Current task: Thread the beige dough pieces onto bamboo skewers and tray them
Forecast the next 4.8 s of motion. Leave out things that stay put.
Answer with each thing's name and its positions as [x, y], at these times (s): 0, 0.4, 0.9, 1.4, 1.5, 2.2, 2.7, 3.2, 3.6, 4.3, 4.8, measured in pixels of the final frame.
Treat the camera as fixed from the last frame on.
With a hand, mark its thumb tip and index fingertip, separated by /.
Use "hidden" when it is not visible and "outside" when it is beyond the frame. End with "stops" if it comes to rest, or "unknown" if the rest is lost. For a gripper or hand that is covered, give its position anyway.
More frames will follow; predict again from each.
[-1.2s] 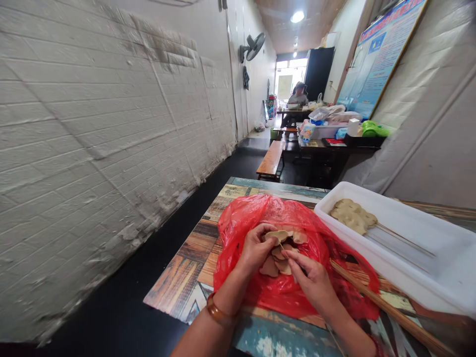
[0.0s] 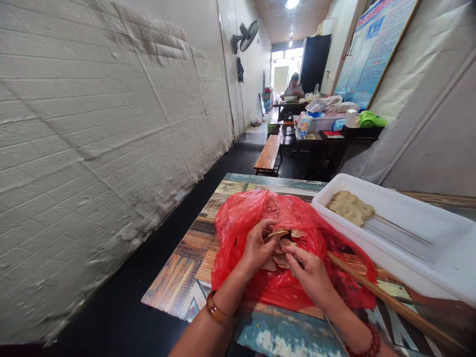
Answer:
beige dough slice: [278, 234] [279, 236] [283, 235] [279, 232] [278, 233] [282, 235] [284, 234] [286, 234] [289, 237] [276, 228] [277, 230]
left hand: [281, 236]/[278, 225] [282, 238]/[277, 224] [280, 235]/[275, 223] [277, 233]/[272, 222] [276, 233]/[272, 222] [279, 234]/[274, 221] [279, 233]/[273, 221] [280, 236]/[275, 220] [284, 240]/[279, 222] [274, 228]/[277, 233] [276, 230]/[280, 232]
right hand: [288, 254]/[280, 249] [290, 252]/[282, 249] [289, 253]/[282, 248] [289, 255]/[282, 246] [289, 255]/[281, 246] [288, 255]/[282, 247] [289, 253]/[283, 248] [289, 253]/[284, 253] [289, 252]/[286, 256] [286, 253]/[282, 260] [287, 255]/[283, 259]

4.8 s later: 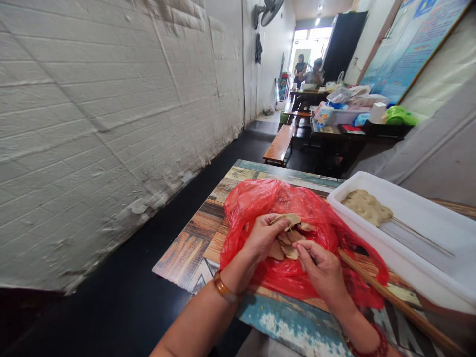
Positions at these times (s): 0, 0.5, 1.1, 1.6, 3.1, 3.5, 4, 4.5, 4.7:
thin bamboo skewer: [296, 248] [298, 247] [306, 243] [321, 235] [301, 247] stops
beige dough slice: [290, 220] [294, 226] [299, 225] [316, 219] [292, 231] stops
left hand: [291, 221]/[293, 223] [297, 228]/[297, 235] [287, 218]/[289, 222] [297, 243]/[298, 237] [281, 215]/[275, 208] [280, 214]/[274, 208] [279, 214]/[274, 208] [281, 215]/[278, 212] [282, 216]/[279, 213]
right hand: [298, 246]/[293, 250] [300, 245]/[296, 250] [307, 241]/[301, 242] [323, 234]/[316, 237] [300, 248]/[294, 249] stops

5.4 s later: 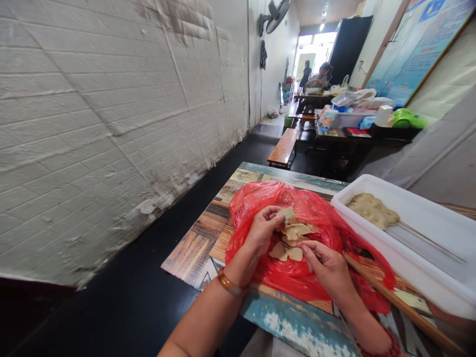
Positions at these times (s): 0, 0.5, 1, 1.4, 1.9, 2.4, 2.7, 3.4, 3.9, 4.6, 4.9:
left hand: [287, 217]/[284, 214] [285, 218]/[283, 217] [286, 220]/[282, 220] [288, 220]/[284, 220] [286, 220]/[283, 218] [287, 219]/[282, 218] [288, 221]/[284, 219] [288, 214]/[290, 219] [287, 215]/[289, 219] [289, 216]/[292, 222] [292, 218]/[295, 224]

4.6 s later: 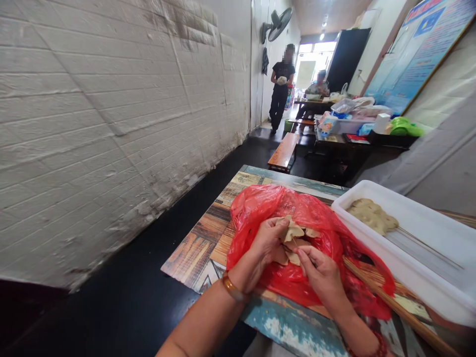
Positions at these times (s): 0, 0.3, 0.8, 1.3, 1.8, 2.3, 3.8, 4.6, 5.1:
thin bamboo skewer: [300, 252] [300, 251] [301, 249] [311, 246] [322, 243] [319, 243] [320, 244] [323, 244] [320, 239]
beige dough slice: [294, 232] [297, 234] [299, 237] [306, 235] [318, 232] [313, 234] [315, 233] [318, 233] [317, 228]
notched beige dough slice: [289, 223] [291, 225] [295, 227] [302, 224] [312, 220] [308, 221] [309, 221] [312, 220] [313, 216]
oval beige dough slice: hidden hidden hidden hidden hidden hidden hidden [293, 236] [303, 231]
left hand: [291, 220]/[293, 226] [294, 222]/[297, 228] [297, 224]/[299, 230] [292, 219]/[294, 221] [301, 243]/[303, 244] [303, 245]/[306, 241] [295, 242]/[293, 241] [295, 223]/[288, 223] [303, 237]/[300, 224]
right hand: [298, 250]/[293, 256] [299, 249]/[294, 257] [299, 247]/[294, 256] [312, 243]/[308, 251] [323, 240]/[317, 246] [318, 242]/[312, 249] [320, 242]/[314, 248] [324, 242]/[316, 249] [321, 238]/[313, 243]

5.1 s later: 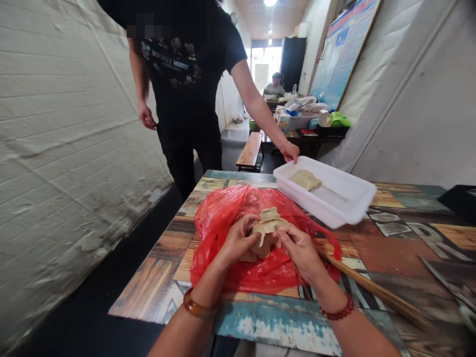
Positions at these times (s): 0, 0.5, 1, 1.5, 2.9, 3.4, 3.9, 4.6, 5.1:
thin bamboo skewer: [278, 233] [278, 236] [275, 239] [280, 237] [266, 253] stops
beige dough slice: [274, 223] [274, 224] [270, 226] [278, 224] [260, 247] [260, 245] [261, 242] [263, 240] [262, 245]
notched beige dough slice: [270, 213] [269, 216] [266, 219] [273, 216] [254, 235] [254, 234] [255, 231] [258, 230] [256, 234]
oval beige dough slice: [264, 229] [262, 230] [264, 235] [265, 231] [241, 217] [242, 217] [244, 218] stops
left hand: [264, 234]/[262, 222] [265, 238]/[262, 219] [271, 244]/[269, 221] [264, 237]/[264, 238] [242, 218]/[244, 213] [243, 220]/[244, 216] unknown
right hand: [278, 232]/[273, 238] [277, 235]/[273, 240] [274, 237]/[271, 243] [278, 235]/[275, 236] [265, 255]/[261, 261] [264, 254]/[263, 261] stops

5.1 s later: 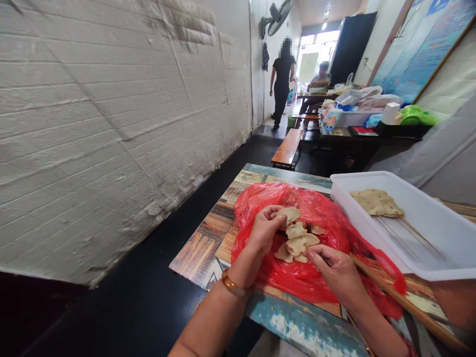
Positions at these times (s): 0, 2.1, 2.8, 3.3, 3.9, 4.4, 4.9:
beige dough slice: [302, 244] [300, 240] [299, 240] [299, 237] [292, 231] stops
notched beige dough slice: [296, 231] [294, 230] [295, 229] [295, 226] [287, 221] [288, 223] [291, 224]

